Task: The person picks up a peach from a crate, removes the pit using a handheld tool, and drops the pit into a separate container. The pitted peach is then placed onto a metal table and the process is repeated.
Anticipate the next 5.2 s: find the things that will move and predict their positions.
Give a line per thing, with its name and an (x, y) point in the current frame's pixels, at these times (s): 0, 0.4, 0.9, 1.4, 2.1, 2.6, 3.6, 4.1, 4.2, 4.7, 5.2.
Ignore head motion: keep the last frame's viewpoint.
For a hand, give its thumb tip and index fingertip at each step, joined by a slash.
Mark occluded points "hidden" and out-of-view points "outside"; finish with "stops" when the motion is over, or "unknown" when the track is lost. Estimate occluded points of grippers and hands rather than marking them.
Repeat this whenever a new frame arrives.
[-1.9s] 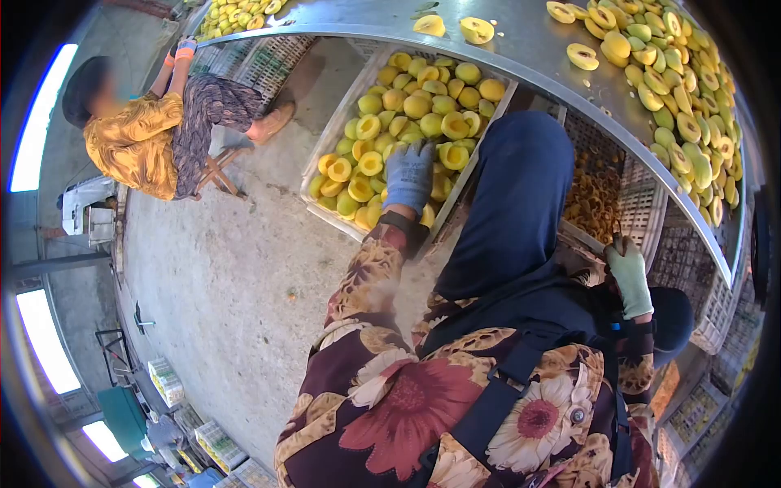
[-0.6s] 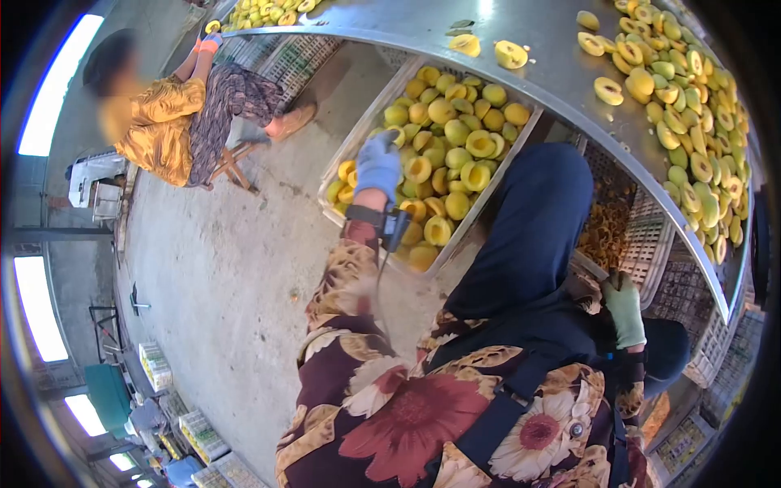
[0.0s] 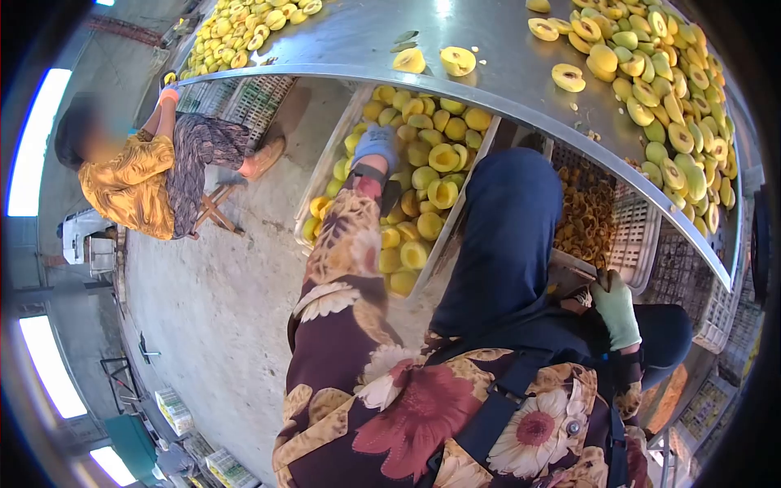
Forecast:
metal pitting tool: (602, 268) (597, 266) (632, 255) (642, 284) (648, 293) (703, 252) (637, 246) (636, 255) (634, 261) (626, 263) (660, 266)
yellow peach half: hidden hidden (670, 174) (670, 174) (673, 179) (688, 246) (650, 236) (642, 231) (638, 234) (630, 241) (633, 214)
left hand: (394, 146)/(389, 134) (401, 153)/(399, 146) (419, 131)/(399, 128) (666, 133)/(623, 103) (671, 187)/(677, 158) (699, 259)/(692, 242) (670, 237)/(655, 217) (656, 213)/(650, 218) (645, 190)/(653, 225) (641, 182)/(644, 235) (650, 197)/(643, 205)
right hand: (598, 285)/(604, 278) (593, 281)/(598, 277) (625, 267)/(630, 267) (637, 292)/(643, 294) (640, 302)/(648, 302) (700, 263)/(687, 250) (623, 271)/(630, 266) (624, 275)/(616, 279) (624, 280)/(618, 282) (619, 283)/(607, 292) (654, 299)/(643, 293)

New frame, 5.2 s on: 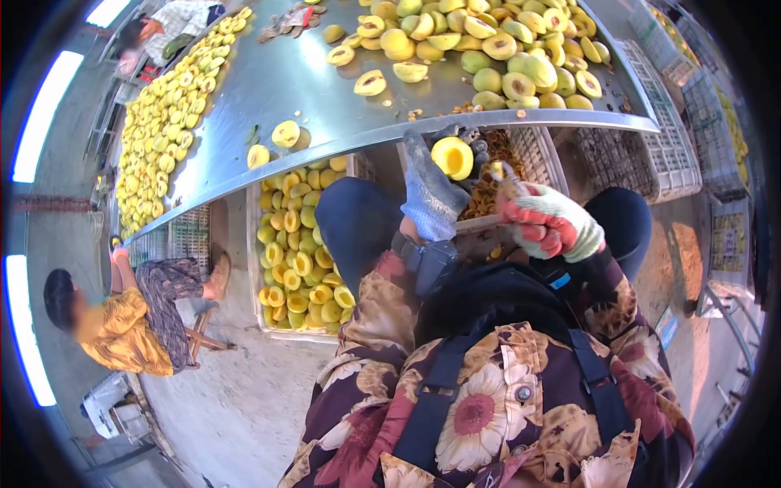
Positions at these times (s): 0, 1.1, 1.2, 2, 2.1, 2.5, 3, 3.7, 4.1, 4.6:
metal pitting tool: (506, 179) (508, 207) (512, 209) (524, 210) (529, 210) (533, 211) (545, 188) (480, 175) (478, 189) (478, 196)
green-skinned peach half: (487, 81) (487, 81) (487, 81) (487, 81) (487, 81) (486, 80) (480, 68) (467, 158) (466, 170) (472, 178)
left hand: (445, 134)/(466, 140) (322, 183)/(316, 178) (327, 181)/(319, 178) (438, 73)/(428, 69) (484, 78)/(478, 59) (489, 85)/(475, 62) (471, 49)/(486, 54) (460, 129)/(467, 126) (436, 126)/(472, 128) (453, 114)/(494, 161)
right hand: (517, 212)/(511, 213) (508, 221)/(515, 211) (510, 222)/(518, 214) (524, 222)/(536, 216) (529, 222)/(540, 217) (532, 219)/(541, 215) (540, 200)/(551, 197) (480, 197)/(491, 187) (477, 213)/(486, 201) (487, 217)/(480, 232)

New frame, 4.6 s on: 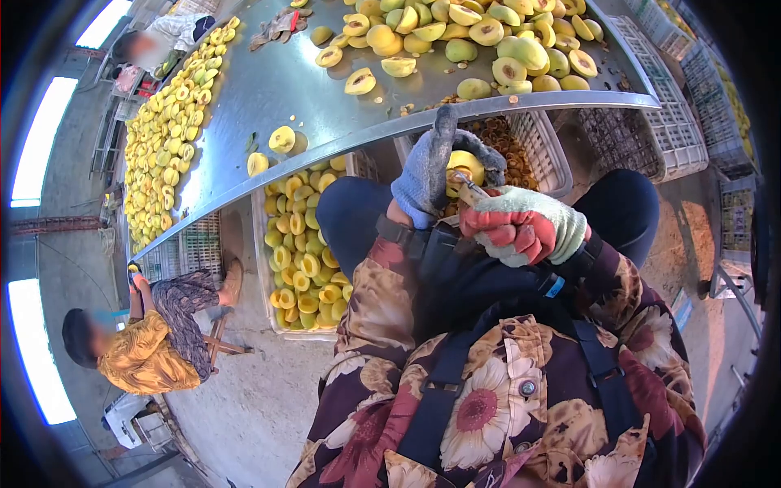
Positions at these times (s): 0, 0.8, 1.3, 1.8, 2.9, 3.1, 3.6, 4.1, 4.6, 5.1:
metal pitting tool: (470, 189) (509, 174) (502, 191) (502, 196) (511, 198) (530, 196) (534, 188) (502, 148) (446, 172) (445, 186)
green-skinned peach half: (464, 171) (303, 192) hidden hidden hidden hidden hidden hidden hidden hidden
yellow peach half: hidden hidden hidden hidden hidden hidden hidden (426, 106) (429, 160) (425, 170)
left hand: (436, 107)/(485, 152) (295, 194)/(289, 167) (286, 201)/(283, 191) (298, 180)/(295, 177) (331, 90)/(329, 97) (390, 42)/(371, 59) (395, 54)/(382, 31) (387, 78)/(441, 83) (380, 136)/(434, 136) (390, 139)/(424, 146)
right hand: (480, 211)/(475, 226) (508, 193)/(511, 186) (503, 206)/(510, 206) (502, 210)/(509, 208) (509, 209)/(522, 202) (528, 207)/(540, 203) (533, 198)/(544, 194) (498, 168)/(515, 158) (449, 199)/(456, 181) (446, 207)/(456, 193)

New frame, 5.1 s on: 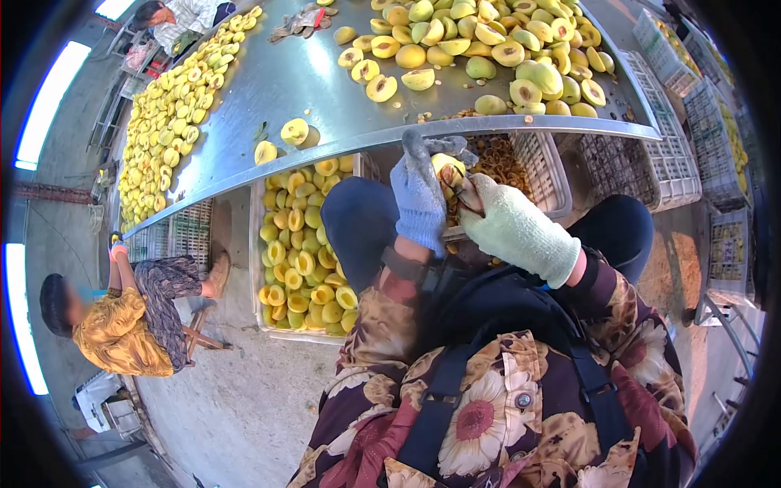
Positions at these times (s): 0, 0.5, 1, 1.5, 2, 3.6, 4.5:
metal pitting tool: (464, 190) (460, 204) (496, 180) (520, 187) (514, 197) (545, 215) (531, 166)
yellow peach half: (448, 172) (453, 178) (445, 149) (303, 177) hidden hidden hidden
yellow-green peach half: (526, 93) (526, 93) (526, 93) (526, 93) (526, 93) (524, 91) (499, 143)
left hand: (421, 137)/(447, 151) (431, 130)/(461, 161) (414, 128)/(445, 125) (319, 172)/(297, 153) (279, 194)/(263, 186) (533, 102)/(510, 86) (515, 167)/(503, 129)
right hand: (463, 211)/(472, 199) (459, 226)/(459, 234) (504, 205)/(500, 216) (518, 202)/(521, 204) (509, 213)/(514, 211) (547, 230)/(544, 225) (525, 189)/(535, 191)

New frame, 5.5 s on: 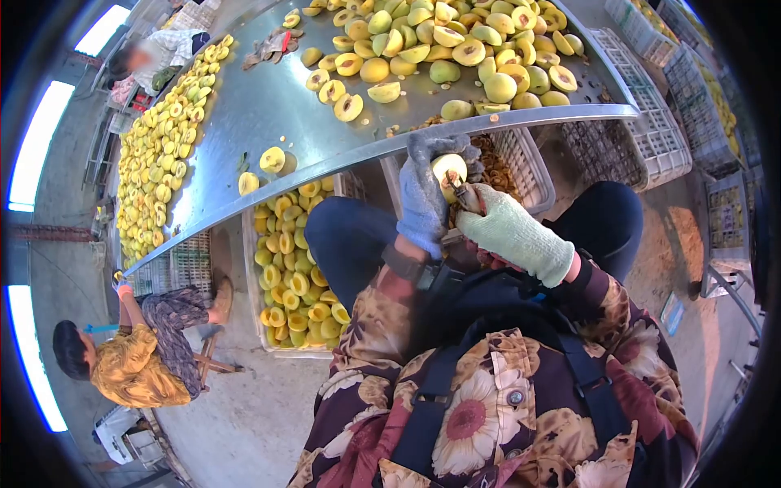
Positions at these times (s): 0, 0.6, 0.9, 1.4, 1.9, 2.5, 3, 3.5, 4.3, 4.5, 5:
metal pitting tool: (464, 193) (469, 193) (473, 193) (477, 194) (477, 180) hidden hidden hidden hidden (494, 157) (475, 168)
yellow-green peach half: (449, 174) (458, 176) (458, 174) (466, 172) (456, 172) (256, 241) hidden hidden hidden hidden hidden
pale yellow peach half: (384, 91) (384, 91) (384, 91) (384, 91) (384, 91) (384, 91) (384, 91) (384, 91) (398, 99) (415, 98) (442, 156)
left hand: (414, 134)/(456, 139) (465, 171)/(464, 158) (460, 159)/(455, 150) (425, 121)/(480, 144) (408, 125)/(464, 136) (239, 241)/(245, 217) (262, 223)/(249, 220) (226, 207)/(222, 207) (403, 100)/(392, 87) (425, 99)/(421, 94) (395, 140)/(450, 140)
right hand: (458, 219)/(463, 216) (465, 229)/(468, 231) (476, 202)/(481, 228) (479, 219)/(488, 217) (487, 190)/(489, 176) (517, 205)/(522, 202) (495, 210)/(501, 204) (516, 213)/(519, 213) (517, 201)/(524, 197) (491, 179)/(499, 177) (471, 188)/(477, 195)

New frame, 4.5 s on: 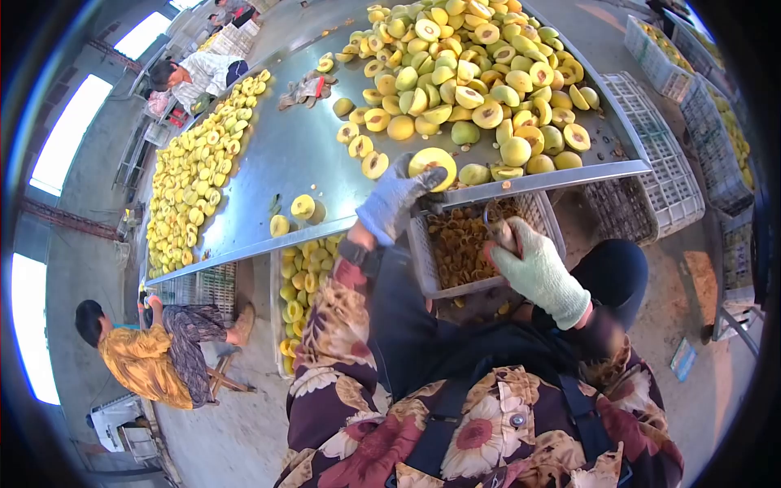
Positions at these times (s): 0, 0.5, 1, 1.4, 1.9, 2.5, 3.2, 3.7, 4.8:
metal pitting tool: (498, 228) (478, 241) (475, 256) (477, 257) (485, 266) (510, 239) (476, 249) (471, 268) (486, 257)
pale yellow peach half: (432, 168) (451, 228) (455, 249) (463, 237) (468, 232) (459, 221) (462, 240) (463, 240) (478, 216)
left hand: (439, 172)/(438, 163) (410, 212)/(460, 212) (445, 248)/(462, 219) (419, 215)/(448, 207) (441, 196)/(471, 208) (477, 230)/(475, 193) (452, 216)/(472, 208) (446, 218)/(440, 193) (467, 185)/(467, 175)
right hand: (493, 249)/(503, 246) (473, 259)/(479, 264) (468, 281)/(487, 272) (476, 284)/(477, 276) (473, 287)/(476, 283) (495, 258)/(507, 259) (481, 270)/(492, 256) (463, 293)/(470, 295) (491, 273)/(481, 290)

